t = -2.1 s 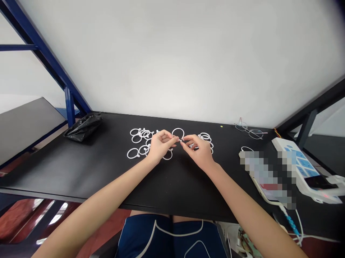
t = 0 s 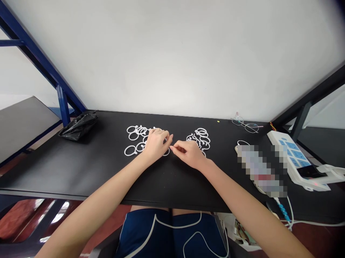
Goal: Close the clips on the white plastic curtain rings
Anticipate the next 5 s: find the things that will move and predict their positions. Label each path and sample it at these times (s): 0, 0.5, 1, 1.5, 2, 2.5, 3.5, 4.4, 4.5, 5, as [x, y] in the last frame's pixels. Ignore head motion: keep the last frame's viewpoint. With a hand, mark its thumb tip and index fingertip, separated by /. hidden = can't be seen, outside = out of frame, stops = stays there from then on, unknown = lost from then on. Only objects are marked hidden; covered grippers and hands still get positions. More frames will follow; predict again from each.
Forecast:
white plastic curtain ring: hidden hidden hidden hidden [188, 143] [185, 145] [179, 138] stops
left hand: [172, 135]/[167, 143] [170, 138]/[170, 139] [170, 139]/[170, 138] [171, 139]/[171, 139] [172, 140]/[171, 140] [173, 139]/[172, 140] [179, 143]/[178, 136] [181, 146]/[180, 138] [181, 144]/[180, 136] [182, 146]/[183, 138]
right hand: [172, 148]/[177, 154] [171, 151]/[175, 156] [190, 141]/[180, 138] [192, 144]/[181, 142] [192, 143]/[181, 141] [191, 143]/[181, 142] [183, 137]/[178, 136] [180, 137]/[178, 137] [182, 137]/[178, 136] [184, 137]/[180, 138]

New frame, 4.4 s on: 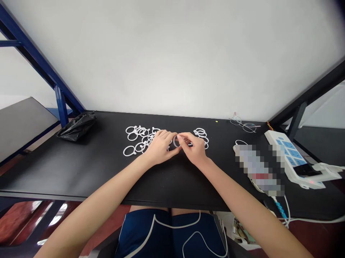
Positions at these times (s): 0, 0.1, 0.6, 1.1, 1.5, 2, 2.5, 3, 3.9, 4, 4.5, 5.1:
white plastic curtain ring: hidden hidden hidden hidden hidden hidden [185, 142] [185, 143] [184, 137] [184, 137] [182, 136] [182, 134]
left hand: [180, 146]/[179, 138] [179, 144]/[179, 136] [181, 146]/[182, 138] [181, 146]/[180, 140] [179, 143]/[177, 135] [174, 146]/[172, 139] [173, 143]/[172, 138] [173, 142]/[172, 138] [172, 143]/[173, 139] stops
right hand: [179, 138]/[177, 137] [180, 137]/[177, 136] [182, 137]/[179, 138] [183, 136]/[181, 142] [183, 135]/[179, 136] [182, 141]/[180, 140] [183, 142]/[179, 141] [183, 143]/[179, 142] [184, 138]/[180, 132] [185, 138]/[179, 132] [184, 135]/[178, 133] [184, 137]/[178, 129]

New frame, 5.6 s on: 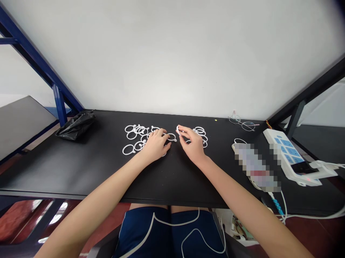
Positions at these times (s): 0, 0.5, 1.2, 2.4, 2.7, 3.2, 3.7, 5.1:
white plastic curtain ring: [180, 130] [179, 131] [175, 139] [169, 141] [169, 139] stops
left hand: [170, 143]/[170, 138] [170, 142]/[167, 137] [180, 145]/[182, 132] [174, 140]/[172, 137] [175, 139]/[173, 133] [173, 138]/[171, 135] [169, 139]/[170, 137] [173, 133]/[173, 142]
right hand: [182, 136]/[177, 129] [181, 135]/[179, 128] [178, 135]/[179, 137] [174, 140]/[172, 139] [174, 139]/[173, 139] [174, 140]/[173, 139] [172, 141]/[172, 140] [178, 138]/[180, 145]

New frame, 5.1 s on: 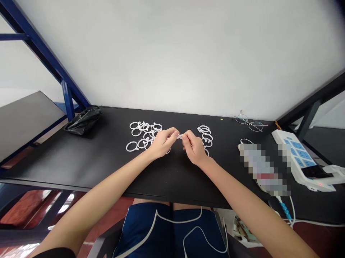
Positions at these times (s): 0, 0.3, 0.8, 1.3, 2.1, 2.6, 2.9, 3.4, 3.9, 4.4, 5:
white plastic curtain ring: hidden hidden hidden hidden hidden hidden hidden [188, 142] [187, 142] [182, 140] [179, 136]
left hand: [178, 132]/[178, 140] [179, 133]/[177, 140] [179, 140]/[171, 138] [176, 140]/[171, 137] [176, 141]/[172, 137] [176, 141]/[173, 137] [176, 141]/[172, 137] [174, 140]/[173, 138] [175, 140]/[173, 138] [176, 141]/[174, 138] [181, 145]/[179, 138]
right hand: [183, 136]/[184, 144] [182, 136]/[184, 144] [181, 137]/[180, 138] [179, 138]/[179, 140] [185, 140]/[180, 140] [188, 143]/[178, 141] [187, 142]/[177, 142] [186, 141]/[181, 140] [186, 141]/[179, 141] [182, 140]/[177, 140] [182, 136]/[178, 137]

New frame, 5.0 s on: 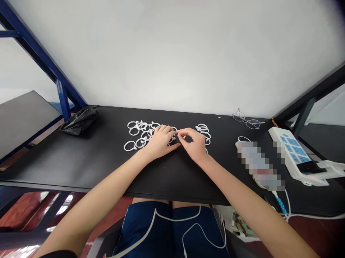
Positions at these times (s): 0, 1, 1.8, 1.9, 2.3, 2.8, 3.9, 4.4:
left hand: [179, 144]/[178, 136] [181, 138]/[178, 135] [178, 134]/[180, 126] [178, 133]/[180, 126] [177, 129]/[178, 132] [178, 132]/[178, 136] [177, 138]/[175, 133] [175, 141]/[176, 135]
right hand: [180, 135]/[177, 136] [179, 131]/[184, 132] [180, 130]/[179, 131] [180, 130]/[180, 131] [183, 130]/[181, 136] [183, 133]/[183, 141] [180, 136]/[178, 137] [183, 135]/[182, 136]

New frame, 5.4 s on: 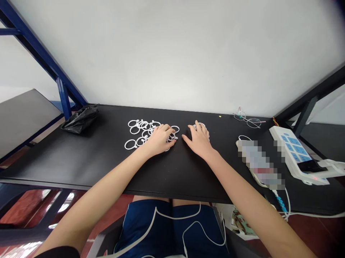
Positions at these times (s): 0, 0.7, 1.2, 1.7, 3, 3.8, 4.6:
white plastic curtain ring: hidden hidden [194, 131] [194, 126] [191, 126] [177, 132] [176, 136]
left hand: [175, 140]/[177, 133] [176, 140]/[177, 133] [177, 140]/[179, 129] [177, 141]/[180, 130] [176, 139]/[179, 132] [181, 138]/[184, 132] [181, 136]/[179, 138]
right hand: [184, 135]/[188, 127] [188, 131]/[189, 129] [194, 133]/[190, 129] [192, 128]/[190, 128] [187, 129]/[186, 128] [178, 133]/[179, 133] [183, 130]/[188, 141]

